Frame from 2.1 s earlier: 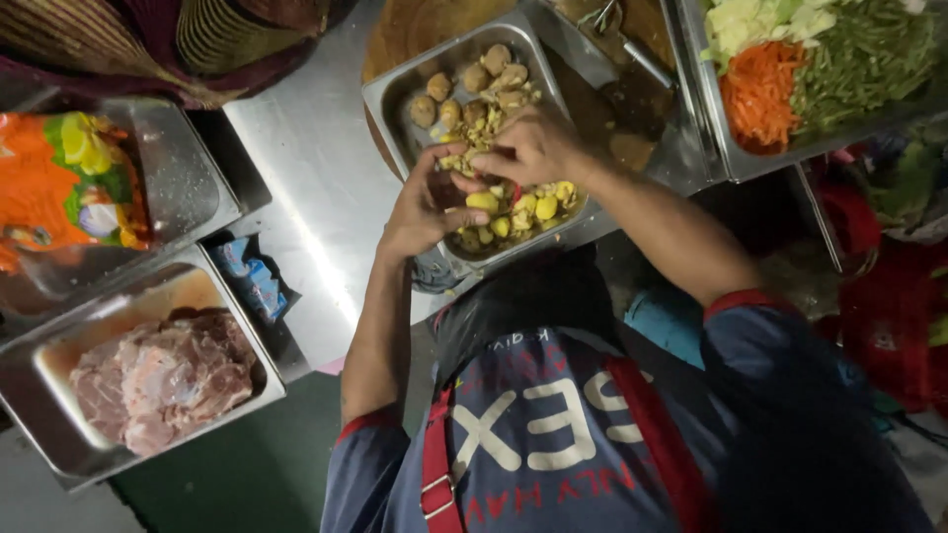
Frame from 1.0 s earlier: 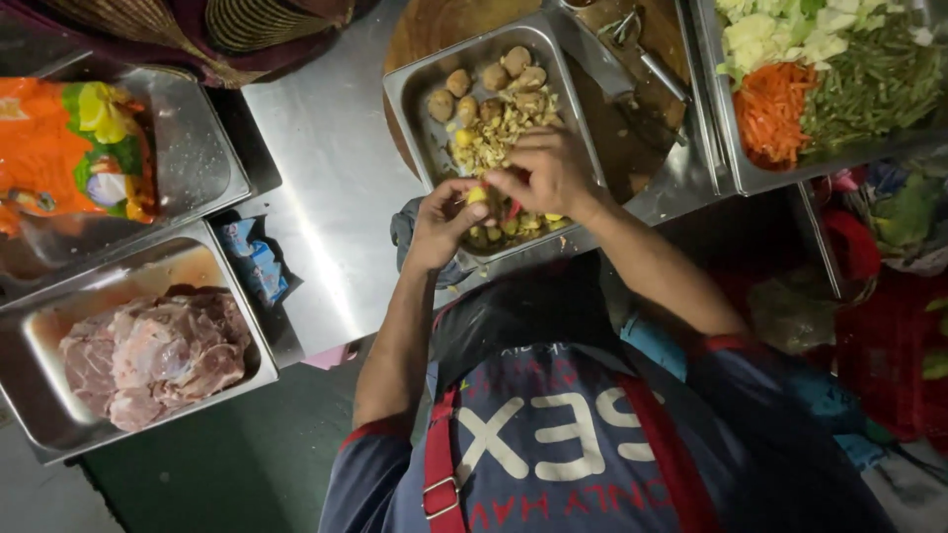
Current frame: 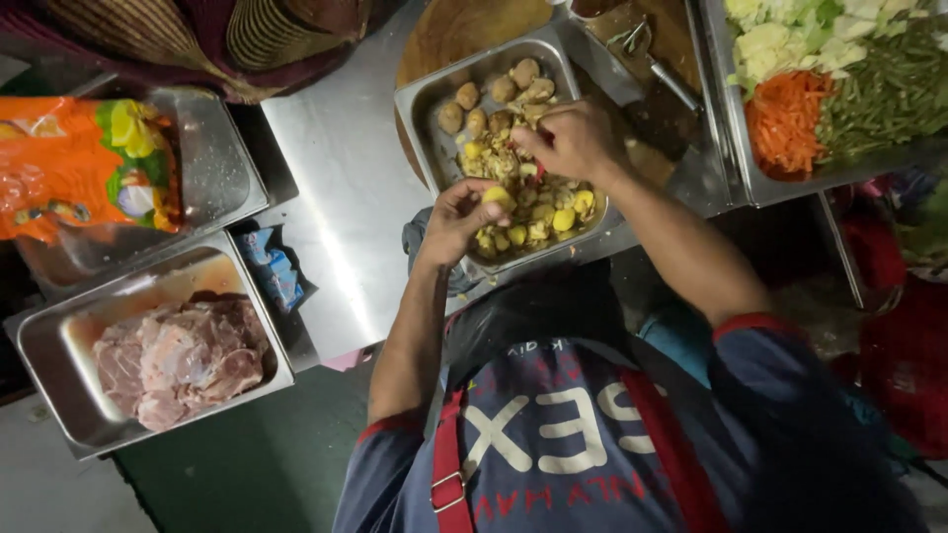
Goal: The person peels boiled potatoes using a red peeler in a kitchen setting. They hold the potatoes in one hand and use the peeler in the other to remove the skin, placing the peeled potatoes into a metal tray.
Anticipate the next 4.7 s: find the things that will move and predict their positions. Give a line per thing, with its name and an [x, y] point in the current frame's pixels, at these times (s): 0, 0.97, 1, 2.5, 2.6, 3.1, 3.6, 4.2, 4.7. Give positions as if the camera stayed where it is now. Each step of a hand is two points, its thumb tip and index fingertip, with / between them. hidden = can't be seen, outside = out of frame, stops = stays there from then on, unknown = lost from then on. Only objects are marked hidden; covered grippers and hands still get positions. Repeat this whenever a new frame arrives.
red peeler: [529, 158] [531, 180] [530, 186] [533, 165] [529, 164] [528, 163] [525, 165] [524, 178] [540, 152]
small yellow potato: [496, 198] [492, 195] [491, 197] [523, 183] [517, 191] hidden hidden [493, 192] hidden
left hand: [503, 209]/[501, 187] [471, 159]/[492, 150] [470, 159]/[490, 147] [508, 169]/[506, 153] [520, 173]/[518, 167] [477, 153]/[489, 177] [462, 154]/[485, 187] [491, 157]/[502, 180] [479, 166]/[464, 170]
right hand: [513, 139]/[559, 147] [514, 149]/[545, 175] [516, 150]/[544, 180] [531, 187]/[535, 184] [527, 192]/[538, 189] [521, 170]/[543, 180] [517, 137]/[531, 152] [514, 147]/[550, 167] [521, 159]/[541, 160]

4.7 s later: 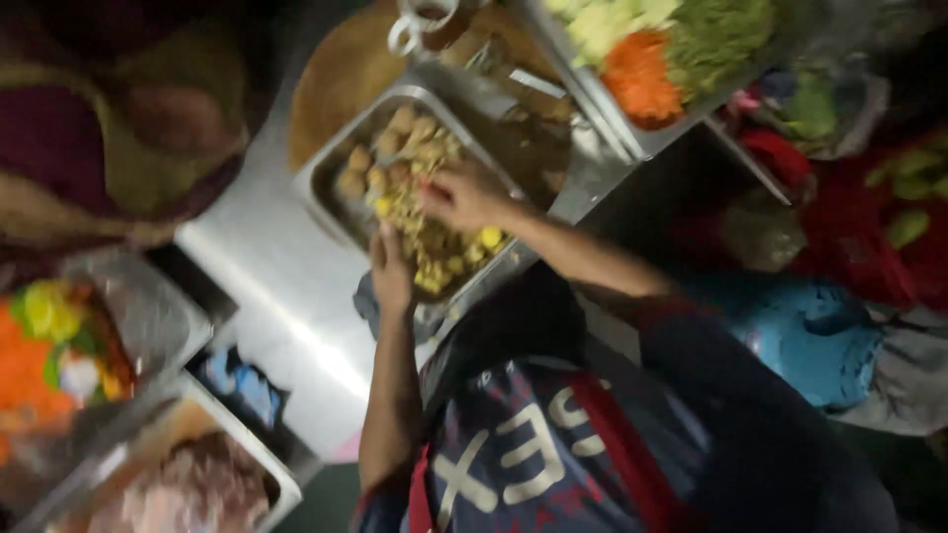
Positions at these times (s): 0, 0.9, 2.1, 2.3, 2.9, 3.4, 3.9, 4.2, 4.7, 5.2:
red peeler: [431, 190] [455, 191] [518, 167] [518, 166] [491, 197] [438, 195] [405, 213] [414, 223] [429, 219] [445, 199]
small oval potato: hidden hidden hidden hidden [421, 206] [402, 230] hidden hidden hidden [401, 231]
left hand: [388, 221]/[381, 228] [399, 234]/[358, 214] [431, 248]/[440, 245] [431, 206]/[419, 204] [417, 205]/[424, 200] [378, 204]/[400, 206] [361, 217]/[376, 219] [368, 225]/[374, 208] [363, 219]/[376, 211] [353, 212]/[391, 229]
right hand: [416, 202]/[436, 196] [446, 207]/[449, 193] [513, 175]/[508, 170] [513, 175]/[507, 171] [487, 210]/[485, 208] [429, 166]/[456, 187] [395, 209]/[409, 213] [397, 222]/[408, 199] [405, 213]/[419, 189] [429, 167]/[441, 172]

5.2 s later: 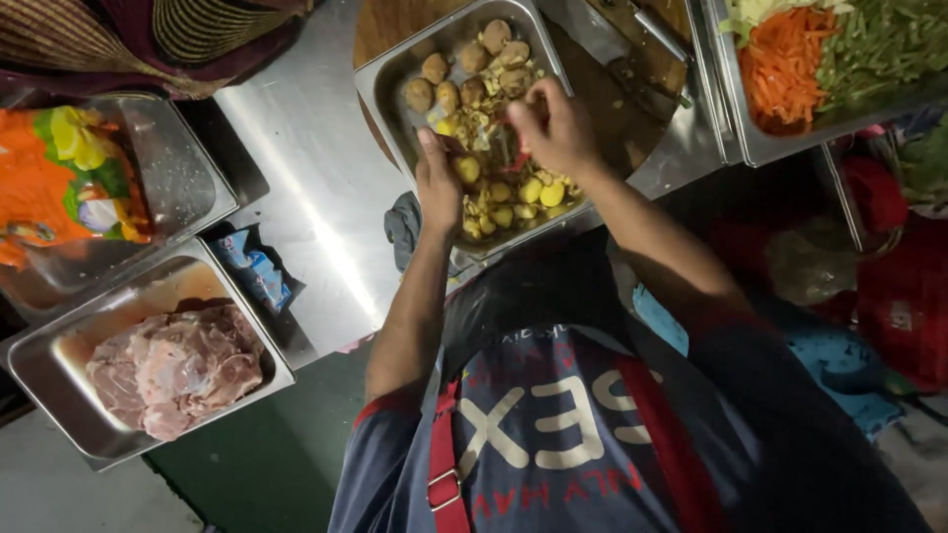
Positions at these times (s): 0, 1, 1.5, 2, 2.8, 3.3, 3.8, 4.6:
red peeler: [521, 144] [510, 149] [522, 124] [508, 168] [510, 158] [511, 144] [512, 150] [504, 143]
small oval potato: [467, 169] [454, 162] [447, 159] [476, 169] [443, 138] [461, 155] [478, 171] [473, 167]
left hand: [423, 133]/[455, 162] [432, 147]/[441, 136] [467, 153]/[445, 129] [434, 139]/[474, 154] [455, 150]/[453, 132] [452, 151]/[446, 135] [455, 151]/[451, 134] [454, 133]/[463, 162]
right hand: [516, 102]/[525, 110] [509, 112]/[518, 98] [515, 92]/[526, 96] [493, 133]/[513, 149] [501, 116]/[513, 93] [498, 102]/[524, 78] [493, 108]/[522, 83] [493, 85]/[500, 82]

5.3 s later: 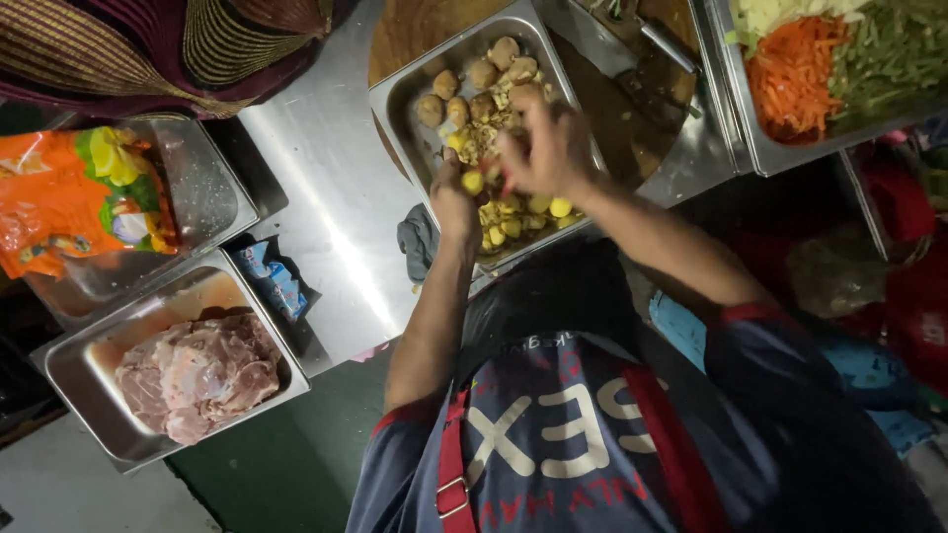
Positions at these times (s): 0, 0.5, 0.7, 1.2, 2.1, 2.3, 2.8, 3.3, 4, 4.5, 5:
red peeler: [504, 178] [505, 179] [513, 145] [521, 150] [511, 151] [512, 167] [508, 169] [506, 162] [507, 166] [511, 150] [502, 171]
left hand: [449, 153]/[473, 160] [454, 148]/[465, 185] [458, 143]/[458, 187] [480, 150]/[470, 192] [453, 167]/[469, 192] [460, 168]/[474, 187] [450, 146]/[476, 167] [455, 145]/[483, 148] [456, 150]/[474, 173] [443, 148]/[478, 165] [451, 150]/[475, 153]
right hand: [505, 119]/[505, 113] [503, 127]/[503, 121] [512, 105]/[533, 91] [518, 109]/[533, 127] [511, 110]/[516, 102] [507, 114]/[506, 123] [502, 118]/[510, 115] [508, 114]/[509, 109] [507, 111]/[514, 114] [512, 104]/[515, 100] [496, 131]/[506, 126]

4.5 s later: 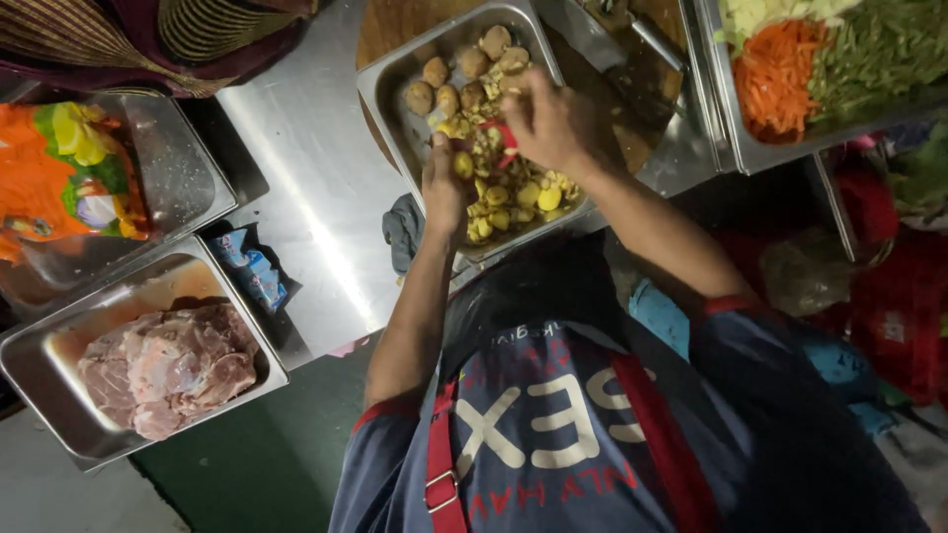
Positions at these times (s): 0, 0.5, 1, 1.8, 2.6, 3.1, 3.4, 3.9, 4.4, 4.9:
red peeler: [504, 139] [494, 160] [494, 153] [496, 166] [495, 168] [504, 164] [512, 152] [504, 153] [501, 150] [492, 182]
small oval potato: [462, 164] [463, 164] [461, 174] [465, 176] [472, 178] hidden hidden hidden [477, 180] [471, 188]
left hand: [436, 133]/[470, 153] [443, 136]/[467, 140] [432, 139]/[461, 168] [430, 154]/[463, 167] [450, 141]/[458, 173] [458, 162]/[462, 146] [461, 160]/[466, 143] [455, 156]/[457, 136] [449, 149]/[458, 131] [462, 145]/[478, 145]
right hand: [506, 92]/[509, 89] [490, 119]/[499, 114] [494, 108]/[494, 103] [498, 119]/[499, 121] [500, 117]/[498, 125] [507, 111]/[508, 110] [512, 99]/[523, 95] [503, 107]/[512, 98] [492, 107]/[498, 104] [485, 135]/[490, 129]

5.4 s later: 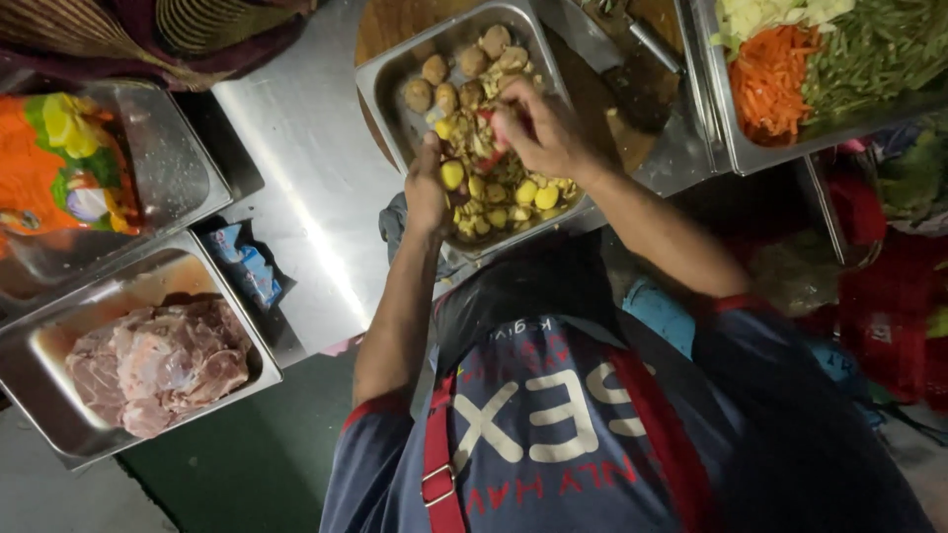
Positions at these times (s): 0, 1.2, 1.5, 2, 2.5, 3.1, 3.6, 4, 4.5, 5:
red peeler: [495, 136] [540, 114] [515, 137] [485, 164] [482, 170] [549, 119] [564, 133] [572, 140] [540, 134] [502, 163]
small oval potato: [452, 175] [459, 145] [438, 163] [445, 171] [468, 153] [491, 134] [493, 140] [489, 144] [484, 150] [478, 172]
left hand: [430, 133]/[449, 157] [446, 140]/[463, 153] [430, 148]/[443, 145] [405, 139]/[449, 160] [431, 142]/[461, 171] [419, 129]/[443, 143] [494, 150]/[490, 131] [501, 156]/[497, 135] [485, 162]/[478, 133] [487, 188]/[482, 159]
right hand: [497, 113]/[497, 114] [530, 140]/[522, 110] [517, 167]/[532, 154] [474, 159]/[476, 144] [464, 174]/[476, 144] [527, 140]/[535, 124] [545, 150]/[561, 135] [557, 166]/[567, 148] [527, 150]/[521, 150] [497, 133]/[511, 144]

